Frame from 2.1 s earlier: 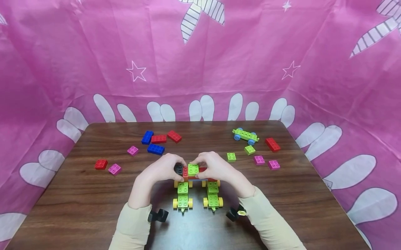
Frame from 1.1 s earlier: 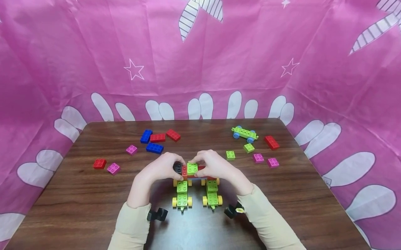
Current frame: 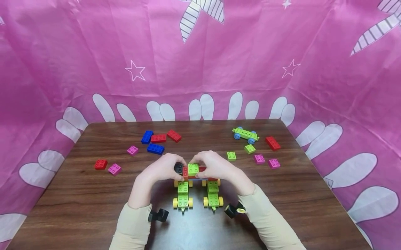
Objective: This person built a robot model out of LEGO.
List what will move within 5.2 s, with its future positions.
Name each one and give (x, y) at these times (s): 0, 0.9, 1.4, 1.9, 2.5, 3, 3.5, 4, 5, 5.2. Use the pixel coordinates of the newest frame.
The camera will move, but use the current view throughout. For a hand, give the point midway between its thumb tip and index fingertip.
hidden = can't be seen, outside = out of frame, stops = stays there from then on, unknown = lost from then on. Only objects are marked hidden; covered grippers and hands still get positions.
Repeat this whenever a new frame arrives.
lime green square brick: (231, 156) (231, 156) (231, 156) (231, 156) (231, 157) (231, 156) (231, 156) (228, 153) (211, 153) (208, 157)
right hand: (196, 173) (206, 157) (225, 148) (234, 152) (235, 156) (234, 157) (233, 157) (231, 154) (214, 155) (210, 160)

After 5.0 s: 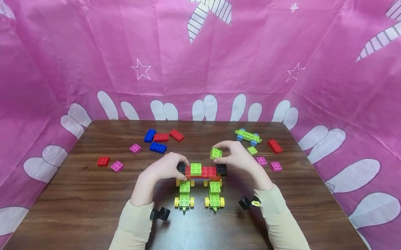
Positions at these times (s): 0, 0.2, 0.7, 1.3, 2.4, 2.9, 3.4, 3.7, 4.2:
lime green square brick: (216, 153) (212, 157) (208, 166) (207, 168) stops
right hand: (218, 156) (213, 160) (208, 169) (207, 172) stops

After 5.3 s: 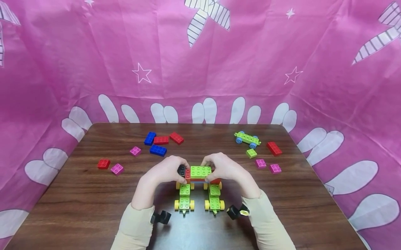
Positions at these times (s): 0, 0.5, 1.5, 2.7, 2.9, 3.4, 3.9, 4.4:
left hand: (192, 179) (191, 173) (152, 133) (152, 138) (152, 138) (149, 138) (150, 139) (148, 135)

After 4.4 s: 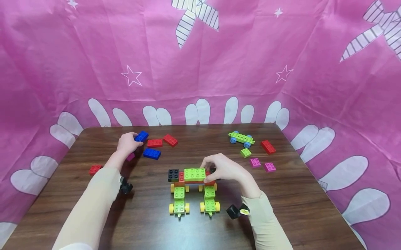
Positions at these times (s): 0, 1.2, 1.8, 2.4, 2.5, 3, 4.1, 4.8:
blue rectangular brick: (141, 138) (181, 143) (195, 155) (196, 164) (196, 165) (196, 169) stops
left hand: (141, 139) (182, 145) (196, 158) (197, 167) (197, 168) (196, 172) stops
right hand: (205, 178) (205, 167) (206, 156) (206, 166) (206, 168) (205, 173) stops

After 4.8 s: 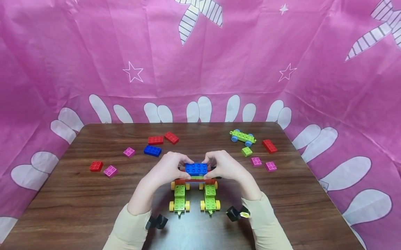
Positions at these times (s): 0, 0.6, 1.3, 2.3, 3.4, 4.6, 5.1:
left hand: (196, 172) (195, 172) (195, 172) (196, 173) (184, 161) (156, 148) (158, 151)

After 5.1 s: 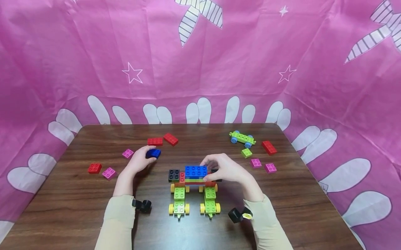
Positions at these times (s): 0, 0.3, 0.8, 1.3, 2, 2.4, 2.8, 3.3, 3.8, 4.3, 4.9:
blue rectangular brick: (153, 153) (153, 154) (153, 155) (153, 157) (153, 158) (154, 155) (157, 149) (167, 149) (182, 157) (192, 163) (196, 167)
left hand: (158, 152) (158, 153) (157, 155) (157, 157) (157, 159) (158, 155) (162, 150) (174, 149) (188, 158) (199, 165) (203, 170)

